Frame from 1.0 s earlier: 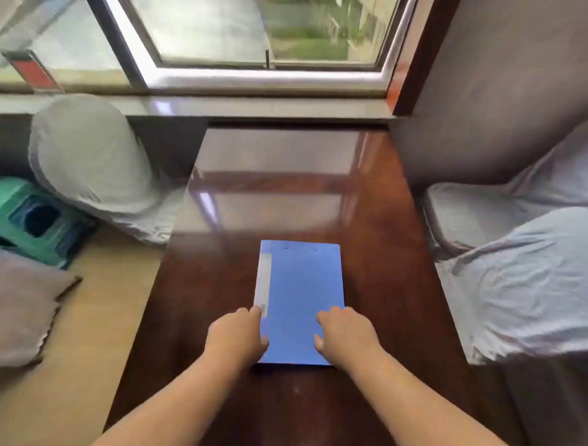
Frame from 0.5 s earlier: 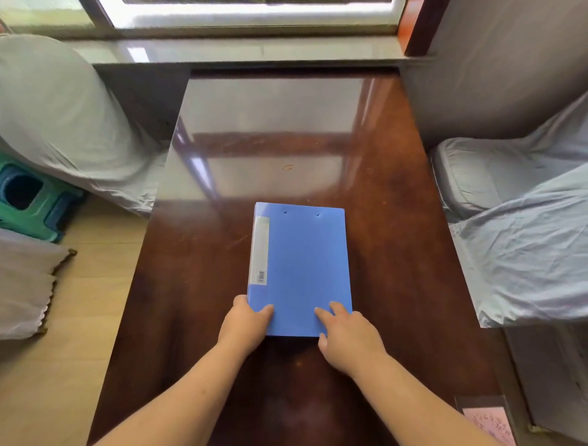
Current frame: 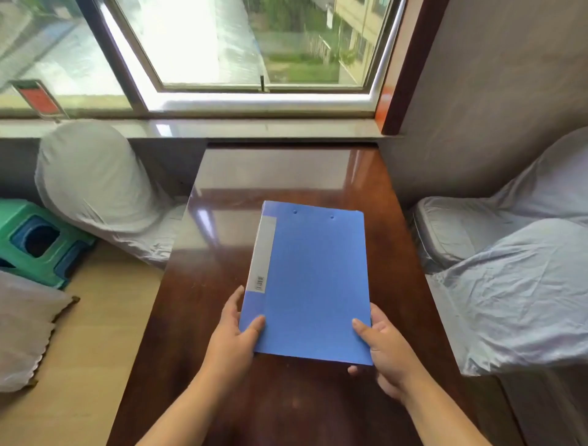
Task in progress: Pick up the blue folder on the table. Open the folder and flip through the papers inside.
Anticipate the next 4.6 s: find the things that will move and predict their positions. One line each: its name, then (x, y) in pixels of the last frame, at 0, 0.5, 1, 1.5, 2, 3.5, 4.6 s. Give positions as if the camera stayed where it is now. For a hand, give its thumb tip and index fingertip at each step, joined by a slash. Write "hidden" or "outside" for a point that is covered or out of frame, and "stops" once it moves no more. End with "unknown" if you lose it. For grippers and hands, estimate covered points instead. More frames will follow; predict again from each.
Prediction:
blue folder: (309, 280) (313, 267) (310, 260) (253, 237) (267, 239) (261, 233) (269, 226)
clipped drink menu papers: hidden hidden (335, 339) (332, 240) (341, 239) (290, 232) (286, 215)
left hand: (264, 318)/(251, 291) (295, 378)/(245, 277) (254, 364)/(230, 278) (205, 297)/(219, 337) (153, 276)/(114, 255) (204, 280)/(194, 272) (174, 254)/(194, 273)
right hand: (353, 321)/(346, 306) (366, 307)/(355, 285) (368, 298)/(354, 281) (392, 285)/(379, 274) (400, 291)/(388, 280) (394, 278)/(373, 268) (405, 263)/(381, 253)

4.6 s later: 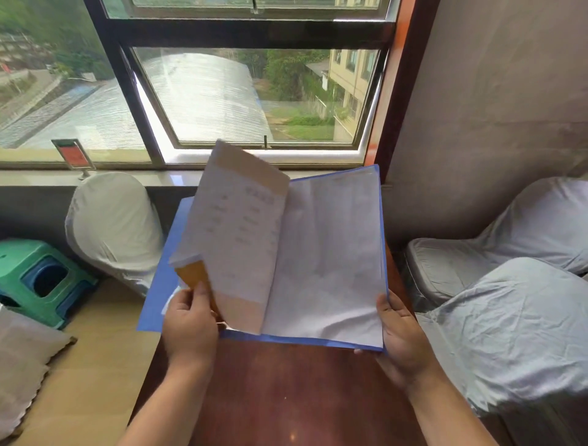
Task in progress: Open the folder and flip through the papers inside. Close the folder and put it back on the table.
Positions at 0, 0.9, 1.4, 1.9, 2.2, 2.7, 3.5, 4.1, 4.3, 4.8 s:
blue folder: (271, 262) (260, 256) (281, 254) (278, 252) (275, 254) (276, 251) (303, 253) (315, 357) (316, 440) outside
left hand: (197, 283)/(212, 299) (337, 312)/(322, 303) (212, 280)/(225, 288) (211, 299)/(209, 320) (212, 302)/(215, 302) (230, 292)/(235, 292) (258, 297)/(247, 287) (275, 398)/(264, 397) outside outside
right hand: (378, 291)/(360, 283) (363, 287)/(339, 281) (384, 287)/(364, 277) (385, 284)/(365, 275) (385, 286)/(365, 278) (376, 289)/(359, 279) (358, 285)/(344, 273) (358, 389)/(357, 386) outside outside

